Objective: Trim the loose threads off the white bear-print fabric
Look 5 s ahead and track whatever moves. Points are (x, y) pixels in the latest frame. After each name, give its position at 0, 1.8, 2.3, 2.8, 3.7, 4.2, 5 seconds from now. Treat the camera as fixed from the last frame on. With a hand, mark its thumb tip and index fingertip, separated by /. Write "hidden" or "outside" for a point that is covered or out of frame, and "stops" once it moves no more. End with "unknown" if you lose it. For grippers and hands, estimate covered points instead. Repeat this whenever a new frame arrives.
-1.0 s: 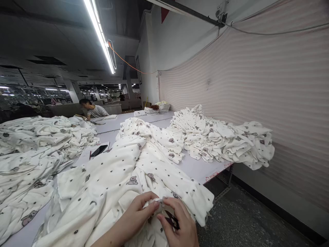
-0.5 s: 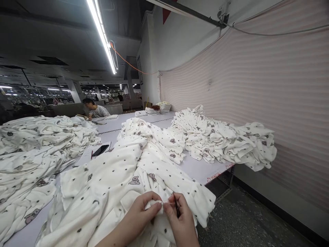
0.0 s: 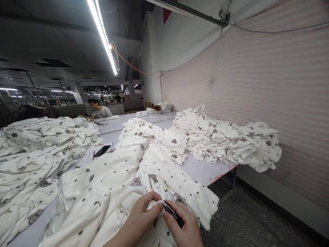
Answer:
black thread snips: (173, 213) (202, 211) (208, 230) outside (203, 227) (195, 215) (195, 214)
white bear-print garment: (131, 196) (140, 191) (140, 183) (145, 193) (148, 189) (149, 185) (146, 184)
right hand: (165, 210)/(163, 201) (199, 207)/(199, 203) unknown

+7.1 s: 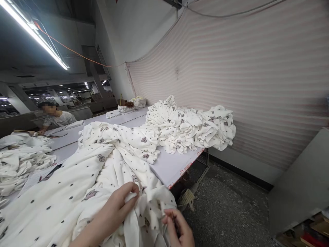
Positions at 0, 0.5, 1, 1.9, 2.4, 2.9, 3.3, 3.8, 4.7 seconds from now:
black thread snips: (176, 227) (188, 198) (177, 186) (170, 193) (163, 210) (145, 210) (151, 201) (149, 207) (149, 209)
white bear-print garment: (103, 196) (113, 193) (112, 183) (82, 194) (56, 216) (46, 216) (50, 216) (51, 214) (51, 217)
right hand: (167, 215)/(163, 212) (182, 197)/(185, 192) (167, 184)/(165, 185) (163, 191)/(160, 195) (153, 202)/(154, 215) (140, 204)/(136, 199) (140, 197)/(143, 199) (141, 207)/(139, 200) (141, 211)/(139, 200)

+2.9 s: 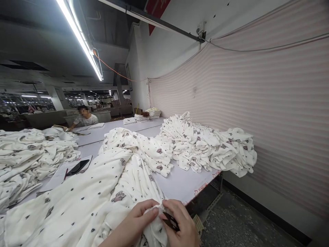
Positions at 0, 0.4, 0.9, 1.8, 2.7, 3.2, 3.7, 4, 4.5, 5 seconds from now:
black thread snips: (170, 220) (175, 214) (172, 219) (173, 221) hidden hidden outside outside outside outside
white bear-print garment: (111, 202) (110, 203) (111, 202) (109, 204) hidden hidden (7, 242) (15, 246) stops
white bear-print garment: hidden hidden hidden hidden (93, 241) (93, 241) outside outside outside outside
right hand: (166, 213)/(162, 208) (165, 207)/(166, 210) (165, 216)/(162, 210) (166, 220)/(163, 210) unknown

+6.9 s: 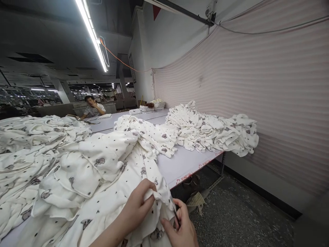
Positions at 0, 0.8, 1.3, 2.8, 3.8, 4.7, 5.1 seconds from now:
black thread snips: (176, 215) (167, 208) (166, 204) (178, 217) (183, 220) (179, 216) (171, 215)
left hand: (152, 196)/(157, 194) (152, 195)/(150, 201) (153, 192)/(150, 199) (125, 157)/(124, 157) (153, 204)/(154, 198) (163, 210)/(164, 211) (159, 196)/(157, 196)
right hand: (166, 212)/(173, 200) (160, 206)/(159, 196) (157, 202)/(159, 192) (171, 214)/(173, 218) (170, 211)/(170, 214) (167, 218)/(167, 211) (163, 204)/(162, 199)

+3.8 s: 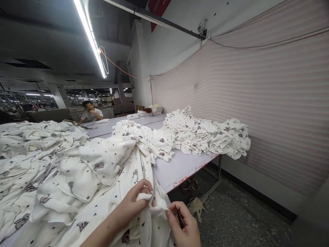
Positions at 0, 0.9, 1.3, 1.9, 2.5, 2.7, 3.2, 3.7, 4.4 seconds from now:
black thread snips: (179, 218) (176, 215) (168, 214) (170, 206) (177, 211) (179, 227) (179, 201) (176, 224) (166, 232)
white bear-print garment: (129, 206) (126, 206) (127, 203) (126, 202) (133, 208) (130, 209) (125, 208) (125, 209) (122, 212)
left hand: (151, 204)/(152, 198) (160, 209)/(161, 211) (157, 196)/(155, 197) (156, 195)/(154, 196) (143, 178)/(143, 179) (111, 149)/(108, 154) (162, 221)/(163, 206) (147, 200)/(153, 196) (138, 222)/(141, 225)
right hand: (167, 210)/(167, 213) (164, 217)/(165, 212) (161, 203)/(160, 200) (162, 201)/(161, 199) (166, 210)/(166, 206) (172, 228)/(172, 232) (171, 197)/(172, 208) (165, 218)/(164, 222) (158, 235)/(154, 220)

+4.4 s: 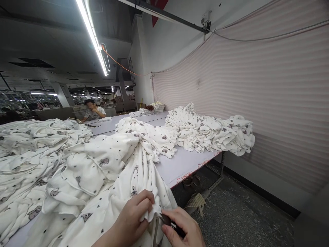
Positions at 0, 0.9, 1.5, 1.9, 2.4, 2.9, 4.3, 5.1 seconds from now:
black thread snips: (171, 224) (173, 211) (173, 204) (167, 201) (182, 216) (173, 223) (166, 212) (165, 215)
white bear-print garment: (129, 204) (133, 198) (134, 197) (133, 199) (124, 202) (131, 201) (127, 201) (127, 200)
left hand: (144, 214)/(147, 217) (157, 191)/(155, 196) (159, 192)/(158, 197) (161, 196)/(160, 201) (104, 154)/(104, 163) (152, 193)/(153, 198) (148, 204)/(152, 207) (151, 205)/(152, 207)
right hand: (163, 226)/(160, 212) (164, 199)/(165, 197) (163, 200)/(163, 196) (163, 199)/(158, 206) (177, 210)/(178, 220) (160, 213)/(163, 203) (160, 213)/(155, 204) (159, 213)/(155, 205)

